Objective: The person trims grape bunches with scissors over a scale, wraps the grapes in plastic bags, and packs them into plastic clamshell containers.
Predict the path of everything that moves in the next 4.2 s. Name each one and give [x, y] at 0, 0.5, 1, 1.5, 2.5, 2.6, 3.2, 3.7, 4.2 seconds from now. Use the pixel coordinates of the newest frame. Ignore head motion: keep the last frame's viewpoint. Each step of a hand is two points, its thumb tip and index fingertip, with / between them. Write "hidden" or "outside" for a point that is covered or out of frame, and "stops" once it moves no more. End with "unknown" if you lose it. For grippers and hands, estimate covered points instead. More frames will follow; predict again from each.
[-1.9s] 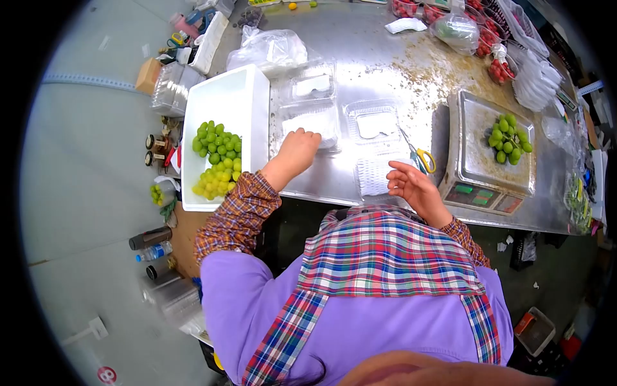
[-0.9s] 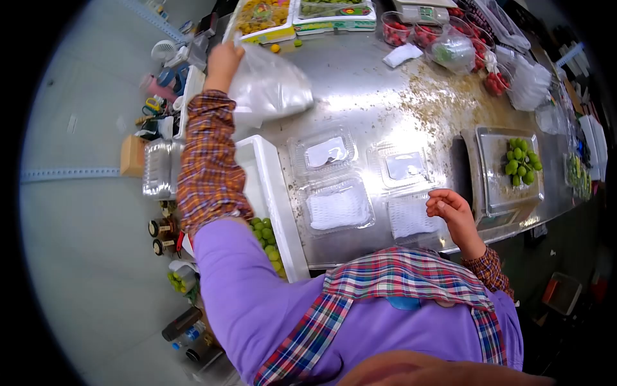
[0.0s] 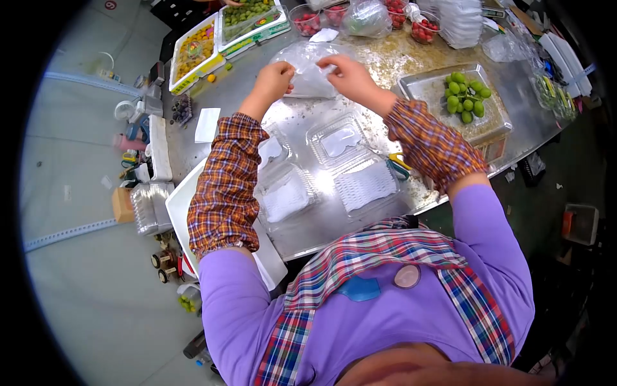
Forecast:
translucent plastic bag of wrappers: [310, 70] [318, 78] [324, 81] [325, 87] [326, 88] [326, 92] [322, 90] [320, 93] [338, 73]
left hand: [293, 71]/[294, 73] [291, 63]/[283, 55] [301, 70]/[301, 72] [304, 73]/[303, 78] [302, 72]/[301, 75] [302, 72]/[299, 76] [286, 67]/[287, 72] [287, 78]/[289, 69] [317, 55]/[309, 45]
right hand: [326, 77]/[319, 65] [305, 55]/[307, 54] [300, 62]/[302, 61] [315, 65]/[312, 65] [309, 65]/[305, 61] [310, 67]/[305, 65] [292, 67]/[295, 63] [327, 55]/[309, 56] [317, 31]/[301, 24]

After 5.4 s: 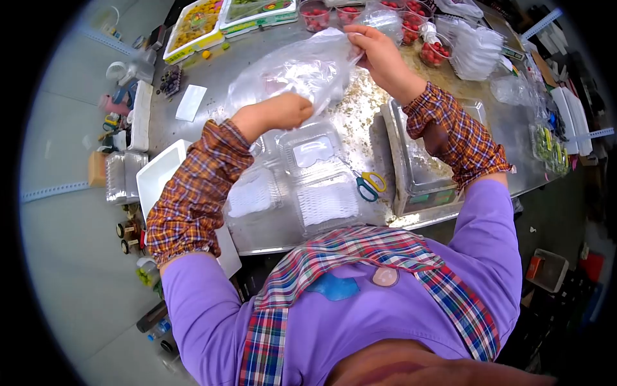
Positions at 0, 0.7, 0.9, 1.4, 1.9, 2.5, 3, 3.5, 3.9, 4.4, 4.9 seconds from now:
translucent plastic bag of wrappers: [294, 77] [314, 87] [295, 86] [290, 80] [296, 69] [296, 69] [296, 69] [296, 69] [296, 69] [207, 63] [231, 59]
clear plastic grape sleeve: hidden hidden [292, 42] [231, 18] [224, 9] outside [400, 43] [293, 89] [174, 126] [116, 109] [154, 93]
left hand: [311, 109]/[304, 113] [302, 79]/[306, 72] [287, 47]/[291, 49] outside outside [240, 6]/[290, 20] [249, 5]/[263, 29] [237, 118]/[243, 123] [178, 155]/[185, 146] [106, 123]/[104, 118] [236, 58]/[245, 49]
right hand: [349, 35]/[343, 28] [343, 56]/[341, 39] [340, 44]/[339, 28] [323, 18]/outside [289, 48]/[283, 17] outside [495, 16]/[483, 16] [390, 38]/[385, 42] [168, 145]/[171, 141] [222, 56]/[226, 56] [222, 90]/[226, 90]

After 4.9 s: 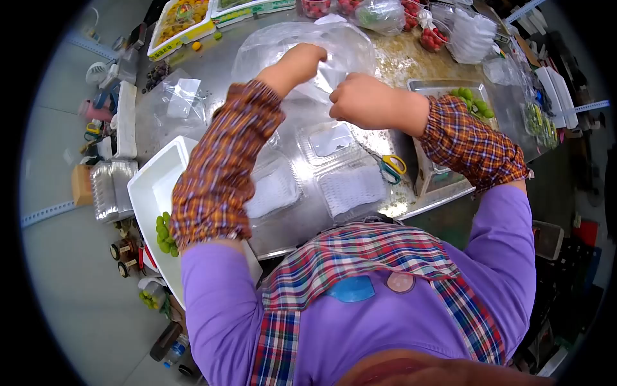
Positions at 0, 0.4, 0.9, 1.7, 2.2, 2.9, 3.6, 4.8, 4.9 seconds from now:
translucent plastic bag of wrappers: [313, 66] [320, 84] [333, 85] [337, 84] [348, 78] [335, 80] [345, 79] [360, 89] [354, 81]
left hand: [314, 64]/[324, 56] [310, 91]/[313, 75] [311, 93]/[315, 81] [331, 101]/[332, 93] [321, 74]/[331, 64] [319, 112]/[319, 110] [320, 69]/[316, 60] [328, 35]/[328, 28] [330, 14]/[325, 8]
right hand: [346, 114]/[349, 114] [379, 119]/[374, 119] [379, 101]/[378, 61] [394, 111]/[401, 53] [407, 103]/[418, 49] [395, 61]/[397, 23] [432, 103]/[423, 80] [434, 105]/[430, 80] [432, 95]/[432, 69]

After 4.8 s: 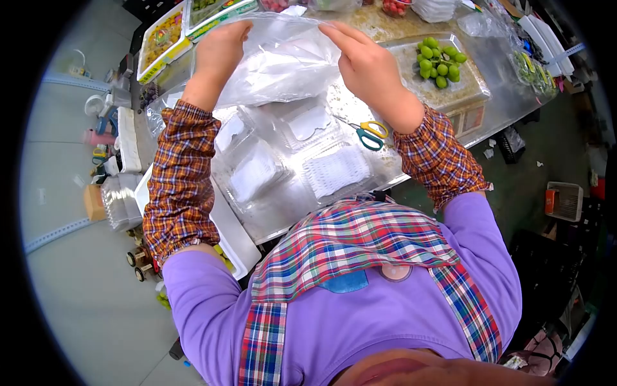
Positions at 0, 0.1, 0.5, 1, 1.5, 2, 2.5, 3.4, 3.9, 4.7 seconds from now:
translucent plastic bag of wrappers: [284, 66] [278, 61] [268, 58] [269, 75] [280, 79] [280, 79] [280, 79] [294, 67] [248, 10] [199, 20]
clear plastic grape sleeve: [262, 43] [251, 36] [159, 30] [101, 135] [162, 207] [224, 280] [295, 161] [486, 107] [477, 148] [464, 137]
left hand: [247, 33]/[247, 28] [233, 18]/[230, 15] unknown
right hand: [347, 51]/[324, 29] [345, 43]/[325, 20] [299, 1]/outside [293, 47]/[279, 25] [301, 63]/[290, 39] [279, 182]/[273, 226] [379, 77]/[375, 78] [548, 126]/[543, 118] [542, 164]/[537, 156] [531, 125]/[523, 121]

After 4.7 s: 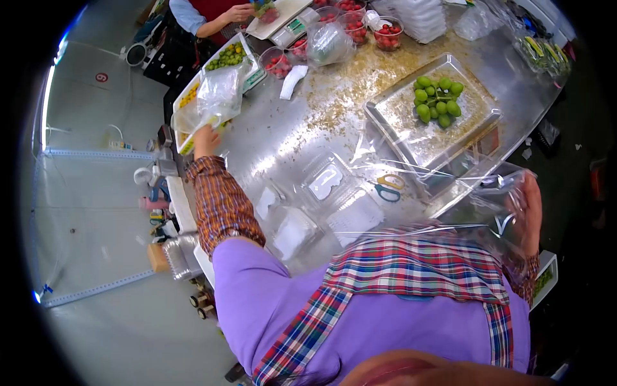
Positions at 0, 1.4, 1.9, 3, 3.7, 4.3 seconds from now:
translucent plastic bag of wrappers: [214, 96] [244, 146] stops
clear plastic grape sleeve: [448, 198] [403, 177] [402, 184] [403, 159] [399, 157] [391, 124]
bunch of large green grapes: [438, 101] [438, 101] [438, 101] [426, 129] [432, 156] [456, 139]
left hand: [212, 122]/[213, 124] [297, 130]/[275, 129] [427, 179]/[412, 167] [396, 133]/[394, 132] [402, 137]/[398, 135] [404, 90]/[387, 85]
right hand: [527, 175]/[520, 169] [466, 144]/[462, 116] [430, 168]/[417, 151] [414, 97]/[412, 103] [432, 133]/[417, 111] [469, 104]/[436, 112]

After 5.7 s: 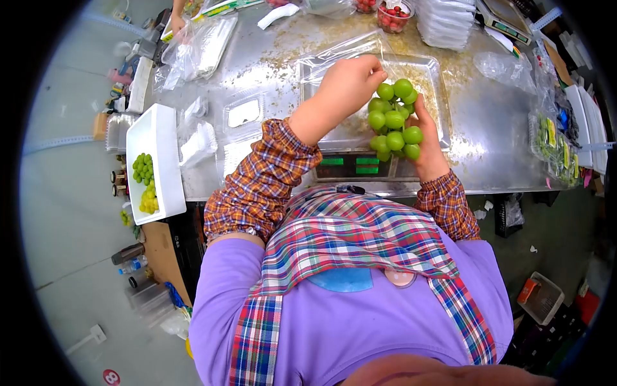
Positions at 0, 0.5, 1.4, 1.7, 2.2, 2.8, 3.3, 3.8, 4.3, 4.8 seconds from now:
clear plastic grape sleeve: [342, 63] [354, 50] [383, 66] [404, 63] [395, 56] [400, 76] [387, 82] [380, 73] [350, 68] [325, 57]
bunch of large green grapes: [395, 120] [381, 124] [385, 132] [395, 138] [398, 128] [399, 121] [413, 116] [395, 106] [374, 92] [369, 90]
left hand: [385, 76]/[377, 71] [380, 97]/[384, 86] [380, 103]/[387, 96] [409, 112]/[412, 106] [366, 103]/[372, 93] [391, 125]/[403, 119] [394, 147]/[404, 139] [388, 96]/[388, 80] [335, 78]/[332, 64] [335, 66]/[336, 54]
right hand: [421, 95]/[386, 96] [406, 99]/[380, 100] [417, 118]/[391, 109] [419, 116]/[394, 112] [430, 110]/[402, 104] [435, 113]/[408, 103] [451, 120]/[426, 104] [414, 109]/[414, 108] [384, 99]/[398, 87] [381, 99]/[392, 83]

